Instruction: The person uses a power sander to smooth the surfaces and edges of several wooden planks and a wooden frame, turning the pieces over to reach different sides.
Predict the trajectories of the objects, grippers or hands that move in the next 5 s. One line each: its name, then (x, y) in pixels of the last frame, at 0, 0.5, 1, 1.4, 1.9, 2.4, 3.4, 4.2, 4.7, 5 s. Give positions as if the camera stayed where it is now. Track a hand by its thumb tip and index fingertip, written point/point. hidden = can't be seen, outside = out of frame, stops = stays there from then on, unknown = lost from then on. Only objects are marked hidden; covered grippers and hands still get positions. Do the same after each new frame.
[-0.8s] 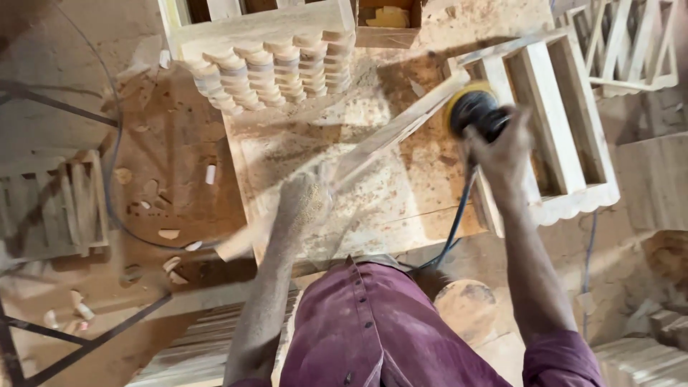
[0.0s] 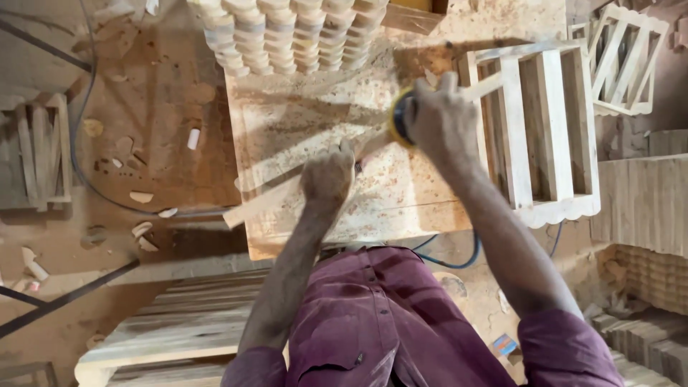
black and yellow power sander: (409, 116) (381, 122) (291, 182) (209, 220) (282, 173) (363, 128) (249, 202) (361, 145) (393, 134) (437, 111)
slatted wooden frame: (365, 148) (367, 139) (362, 152) (355, 154) (368, 142) (348, 146) (365, 156) (361, 151) (374, 151) (380, 147)
left hand: (358, 159)/(341, 154) (344, 150)/(341, 146) (259, 215)/(250, 192) (269, 197)/(261, 183) (269, 200)/(254, 179) (259, 213)/(243, 192) (276, 219)/(258, 205) (313, 186)/(301, 184) (324, 191)/(304, 192) (320, 193)/(301, 190)
right hand: (414, 101)/(424, 94) (386, 103)/(393, 98) (283, 167)/(292, 161) (201, 215)/(197, 201) (273, 158)/(279, 145) (361, 135)/(376, 130) (244, 221)/(238, 209) (355, 135)/(364, 128) (392, 118)/(403, 114) (447, 91)/(454, 86)

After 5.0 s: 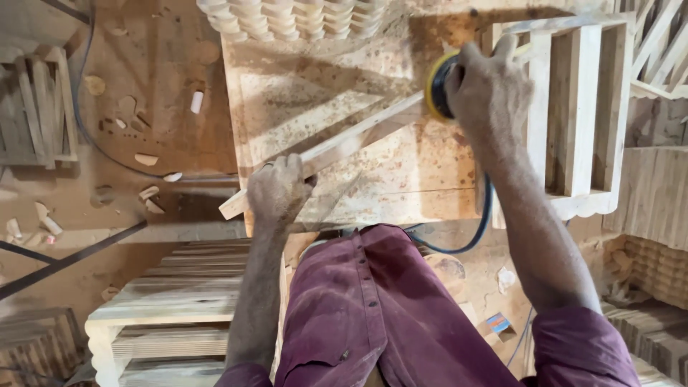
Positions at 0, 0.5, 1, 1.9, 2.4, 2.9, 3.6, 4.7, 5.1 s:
black and yellow power sander: (447, 86) (518, 85) (470, 178) (416, 163) (341, 125) (363, 71) (347, 128) (383, 93) (395, 91)
slatted wooden frame: (382, 124) (374, 134) (341, 112) (296, 100) (357, 75) (355, 51) (348, 92) (321, 75) (349, 77)
left hand: (314, 173)/(294, 170) (334, 178)/(305, 166) (349, 134)/(335, 125) (259, 92)/(277, 81) (328, 137)/(299, 120) (318, 124)/(297, 121) (339, 114)/(312, 108) (277, 80)/(251, 76) (311, 111)/(285, 106)
right hand: (461, 63)/(469, 57) (524, 62)/(549, 51) (459, 186)/(517, 169) (408, 171)/(443, 153) (332, 132)/(347, 115) (354, 71)/(377, 57) (331, 132)/(353, 117) (377, 106)/(397, 95) (385, 101)/(415, 84)

